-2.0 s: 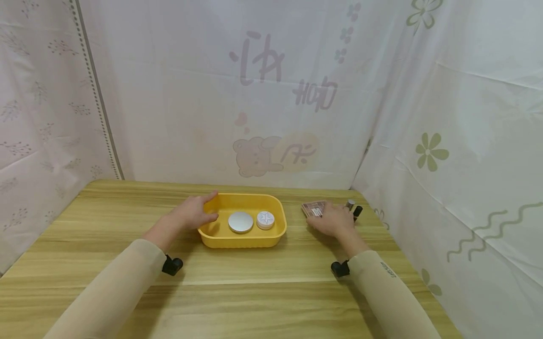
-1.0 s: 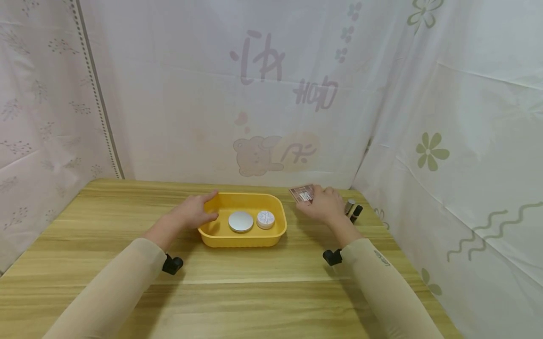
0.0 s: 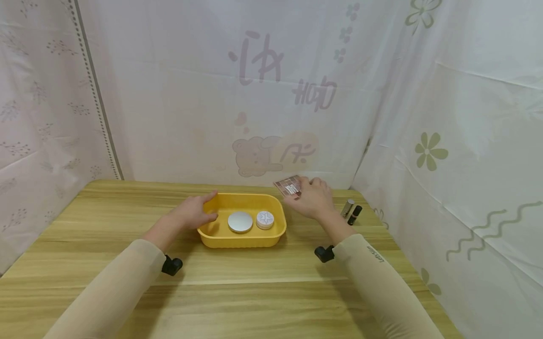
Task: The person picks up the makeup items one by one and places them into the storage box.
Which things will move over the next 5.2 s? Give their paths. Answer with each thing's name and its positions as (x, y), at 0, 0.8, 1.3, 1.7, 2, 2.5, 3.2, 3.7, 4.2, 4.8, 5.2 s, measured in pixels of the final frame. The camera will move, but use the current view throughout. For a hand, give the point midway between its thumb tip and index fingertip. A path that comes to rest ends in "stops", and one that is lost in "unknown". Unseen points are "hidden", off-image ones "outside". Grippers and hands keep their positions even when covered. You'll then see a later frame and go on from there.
square eyeshadow palette: (289, 187) (275, 189) (264, 196) (255, 204) (246, 212) (241, 217) stops
right hand: (303, 187) (290, 191) (277, 199) (272, 208) (265, 218) (258, 224) (254, 225) (254, 226) (255, 226) (255, 226) (256, 220)

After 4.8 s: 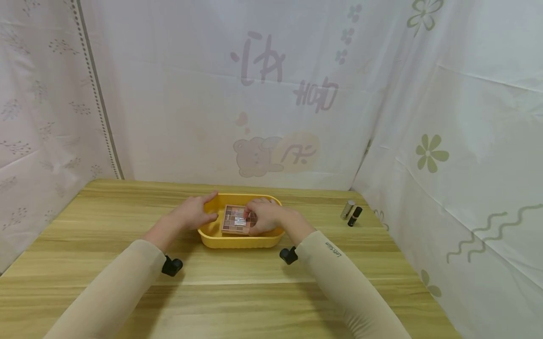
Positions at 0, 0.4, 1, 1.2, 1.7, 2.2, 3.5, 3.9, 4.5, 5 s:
right hand: (256, 226) (257, 221) (270, 208) (275, 205) (287, 201) (302, 196) (364, 194) (368, 201) (363, 217) (365, 215)

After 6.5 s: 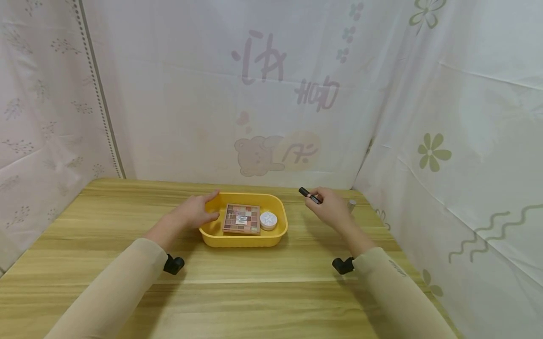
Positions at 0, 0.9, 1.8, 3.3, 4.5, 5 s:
black lipstick tube: (310, 196) (282, 197) (278, 205) (268, 210) stops
right hand: (316, 199) (290, 196) (284, 205) (286, 211) (337, 188) (353, 193)

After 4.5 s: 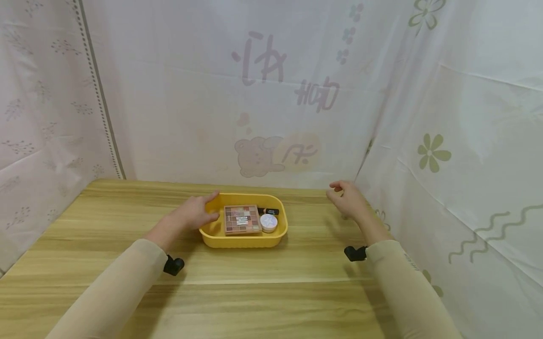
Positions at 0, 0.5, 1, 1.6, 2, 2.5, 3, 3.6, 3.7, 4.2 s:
silver lipstick tube: (348, 210) (348, 210) (348, 210) (348, 208) (348, 208) (338, 206) (318, 200) (291, 195) (287, 196) (272, 210)
right hand: (337, 189) (353, 193) (359, 199) (358, 210) (358, 211) (347, 208) (327, 202) (301, 200) (297, 201) (283, 214)

